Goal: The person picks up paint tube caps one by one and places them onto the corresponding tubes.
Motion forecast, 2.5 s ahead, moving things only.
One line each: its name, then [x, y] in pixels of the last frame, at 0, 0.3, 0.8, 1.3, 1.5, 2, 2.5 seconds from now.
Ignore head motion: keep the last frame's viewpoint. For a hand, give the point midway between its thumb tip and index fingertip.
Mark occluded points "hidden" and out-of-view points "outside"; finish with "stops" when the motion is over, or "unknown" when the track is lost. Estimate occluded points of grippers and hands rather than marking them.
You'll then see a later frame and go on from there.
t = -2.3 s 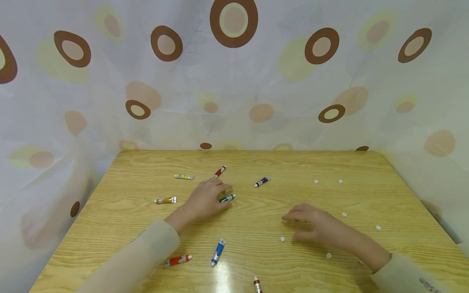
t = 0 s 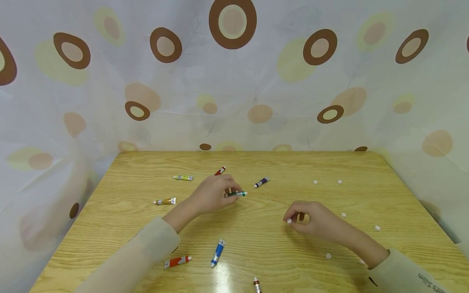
green paint tube: [237, 194] [241, 195] [246, 199] [251, 203] [253, 204] [256, 209] [257, 211]
small white tube cap: [289, 221] [290, 218] [290, 214] [288, 212] [287, 211] [282, 210] [278, 210]
left hand: [245, 195] [249, 196] [253, 200] [258, 203] [260, 205] [263, 209] [264, 210]
right hand: [291, 221] [290, 218] [290, 213] [290, 211] [288, 211] [285, 209] [281, 209]

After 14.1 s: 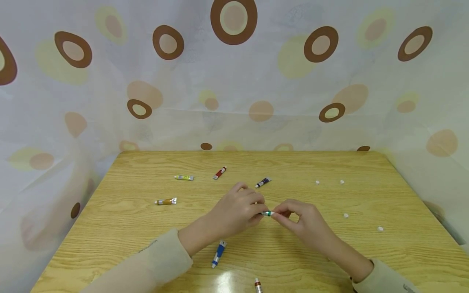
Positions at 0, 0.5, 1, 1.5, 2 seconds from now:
green paint tube: [265, 213] [256, 203] [249, 197] [238, 194] [236, 194]
small white tube cap: [273, 213] [268, 203] [260, 197] [248, 194] [245, 194]
left hand: [269, 209] [264, 202] [257, 197] [248, 194] [246, 194]
right hand: [276, 214] [286, 203] [294, 200] [300, 202] [304, 205]

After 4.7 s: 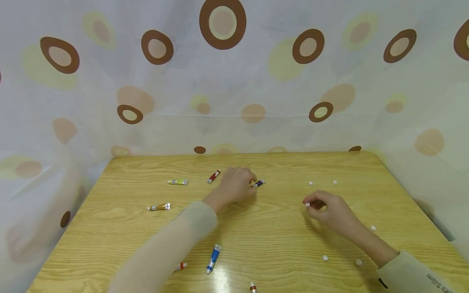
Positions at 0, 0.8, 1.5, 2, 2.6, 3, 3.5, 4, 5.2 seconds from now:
dark purple paint tube: [258, 184] [258, 184] [261, 178] [259, 176] [256, 175] [253, 175] [247, 172] [242, 176] [255, 197]
small white tube cap: [307, 204] [307, 204] [306, 201] [302, 197] [294, 196] [291, 195] [287, 193] [281, 194] [271, 196]
left hand: [261, 183] [260, 185] [264, 178] [262, 178] [260, 177] [257, 177] [252, 170] [253, 174] [265, 196]
right hand: [308, 205] [307, 205] [305, 201] [301, 197] [292, 196] [291, 194] [288, 191] [281, 192] [275, 196]

